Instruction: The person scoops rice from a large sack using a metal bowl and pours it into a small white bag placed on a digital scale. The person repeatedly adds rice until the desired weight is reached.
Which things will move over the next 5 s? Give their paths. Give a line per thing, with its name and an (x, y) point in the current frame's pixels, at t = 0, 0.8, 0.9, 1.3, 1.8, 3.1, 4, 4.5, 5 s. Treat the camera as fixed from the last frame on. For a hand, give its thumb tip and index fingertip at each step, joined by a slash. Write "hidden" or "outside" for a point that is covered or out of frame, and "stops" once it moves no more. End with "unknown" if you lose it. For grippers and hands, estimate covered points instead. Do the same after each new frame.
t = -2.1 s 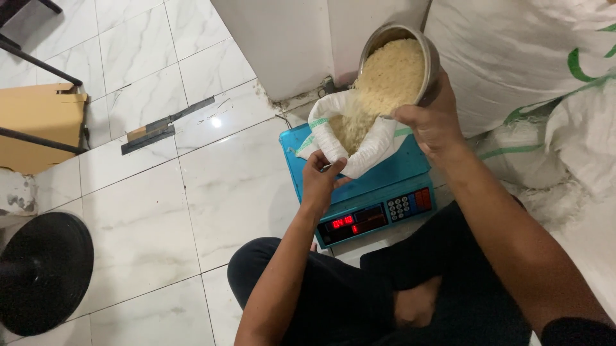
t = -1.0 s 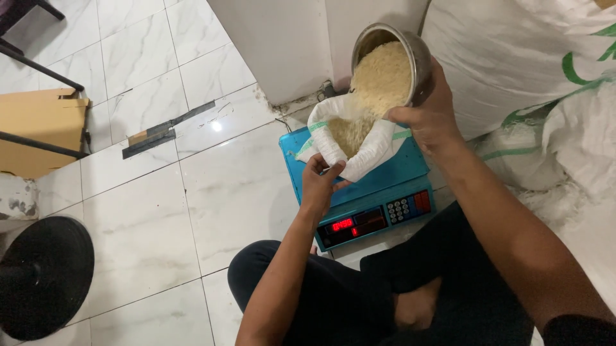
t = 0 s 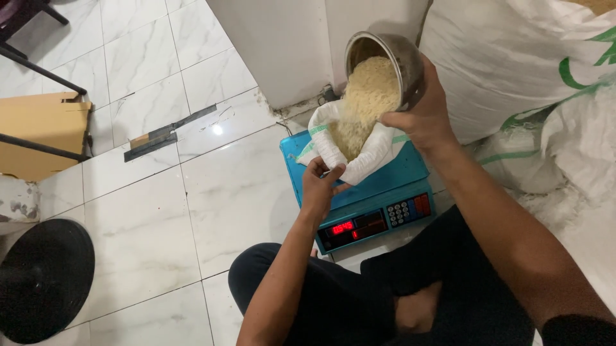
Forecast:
metal bowl: (384, 74) (353, 108) (362, 99) (407, 92) (398, 49) outside (493, 23) (431, 85) (393, 180)
small white bag with green stripe: (354, 143) (351, 155) (350, 149) (355, 143) (346, 135) (352, 146) stops
left hand: (343, 164)/(335, 157) (342, 164)/(335, 157) (342, 165)/(335, 157) (332, 140)/(310, 138) (302, 132)/(299, 136) (528, 19)/(553, 30) (470, 85)/(469, 60) (436, 116)/(378, 51) (331, 173)/(336, 149)
right hand: (381, 116)/(406, 54) (357, 140)/(371, 77) (367, 132)/(386, 69) (424, 106)/(417, 97) (409, 87)/(395, 77) outside unknown

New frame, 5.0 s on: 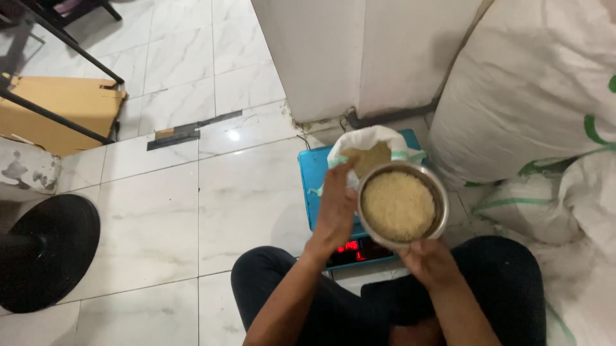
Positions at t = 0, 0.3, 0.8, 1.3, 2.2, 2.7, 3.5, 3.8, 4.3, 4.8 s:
metal bowl: (402, 205) (439, 144) (432, 126) (428, 122) (425, 117) (424, 118) (419, 121) (420, 120) (409, 120) (408, 135)
small white bag with green stripe: (368, 156) (368, 156) (371, 173) (372, 174) (372, 175) (372, 176) (372, 176) (372, 175) (372, 176) (367, 180)
left hand: (345, 186)/(353, 166) (332, 178)/(325, 180) (344, 181)/(336, 178) (353, 183)/(351, 177) stops
right hand: (411, 241)/(406, 199) (425, 189)/(471, 124) (420, 167)/(472, 105) (416, 161)/(463, 98) (413, 159)/(459, 91) (412, 159)/(457, 92) (410, 159)/(447, 96) (409, 158)/(447, 94) (403, 157)/(429, 102) (409, 168)/(411, 143)

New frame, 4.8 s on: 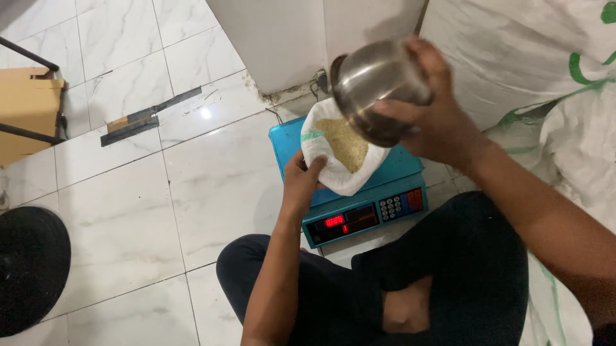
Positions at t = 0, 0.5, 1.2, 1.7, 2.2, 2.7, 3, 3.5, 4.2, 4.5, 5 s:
metal bowl: (379, 93) outside outside outside outside (402, 50) (395, 79) (393, 78) (393, 76) (392, 79) (389, 81)
left hand: (323, 156)/(323, 149) (294, 140)/(310, 148) (291, 135)/(308, 144) (285, 137)/(306, 144) (288, 143)/(306, 147) (319, 156)/(311, 148) stops
right hand: (385, 130)/(383, 103) outside outside outside unknown

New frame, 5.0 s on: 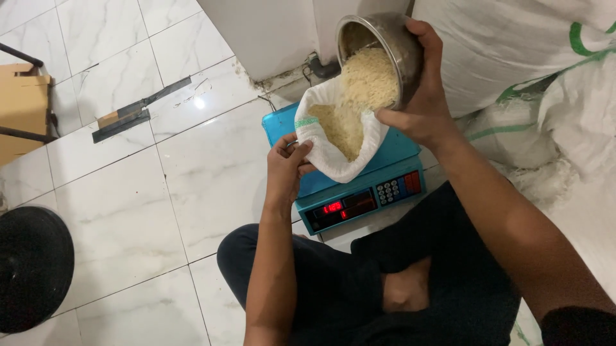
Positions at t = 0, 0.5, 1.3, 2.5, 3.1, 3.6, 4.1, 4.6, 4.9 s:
metal bowl: (379, 63) (361, 68) (363, 82) (490, 143) (464, 141) (460, 139) (458, 139) (470, 157) (553, 200)
small white bag with green stripe: (341, 132) (340, 131) (342, 140) (343, 122) (350, 129) (344, 134) (336, 125) (342, 118) (342, 118)
left hand: (308, 141)/(303, 136) (309, 141)/(304, 135) (316, 129)/(320, 144) (368, 130)/(363, 122) (369, 121)/(402, 98) (359, 130)/(366, 131) (307, 104)/(298, 88) outside (522, 49)/(551, 44)
right hand: (380, 108)/(410, 28) (367, 118)/(376, 53) (391, 96)/(375, 83) (509, 168)/(491, 128) (485, 163)/(472, 134) (480, 160)/(467, 131) (481, 159)/(467, 134) (499, 156)/(473, 143) (608, 131)/(596, 154)

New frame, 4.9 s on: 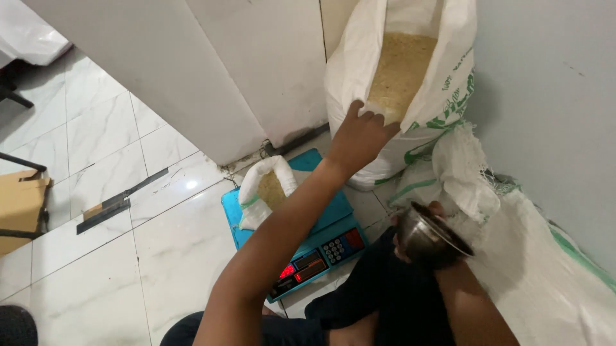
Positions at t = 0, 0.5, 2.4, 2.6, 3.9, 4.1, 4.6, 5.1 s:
metal bowl: (431, 236) (418, 34) (302, 121) (291, 135) (275, 146) (271, 142) (265, 140) (260, 141)
left hand: (377, 132)/(394, 127) (375, 113)/(390, 105) (254, 218)/(255, 220) (244, 212)/(250, 214) (234, 210)/(232, 216) stops
right hand: (451, 180)/(446, 197) (419, 18)/(429, 23) (311, 111)/(297, 87) (307, 163)/(293, 116) (279, 179)/(288, 128) (277, 176)/(282, 125) (274, 173)/(272, 120) (270, 174)/(270, 120)

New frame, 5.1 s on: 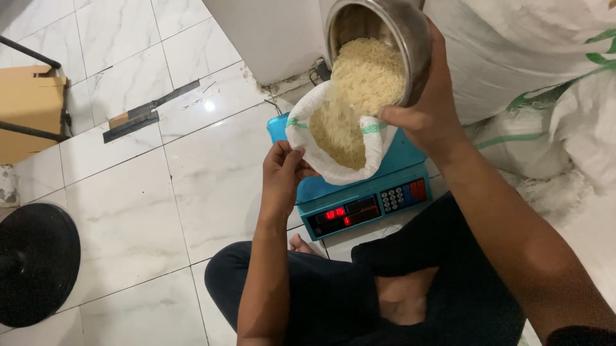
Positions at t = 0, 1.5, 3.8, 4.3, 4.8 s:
metal bowl: (377, 54) (387, 56) hidden hidden (407, 27)
left hand: (300, 146)/(297, 155) (302, 147)/(299, 153) (405, 109)/(417, 86) (278, 159)/(285, 157) (299, 168)/(300, 156)
right hand: (377, 106)/(409, 16) (383, 112)/(417, 25) unknown

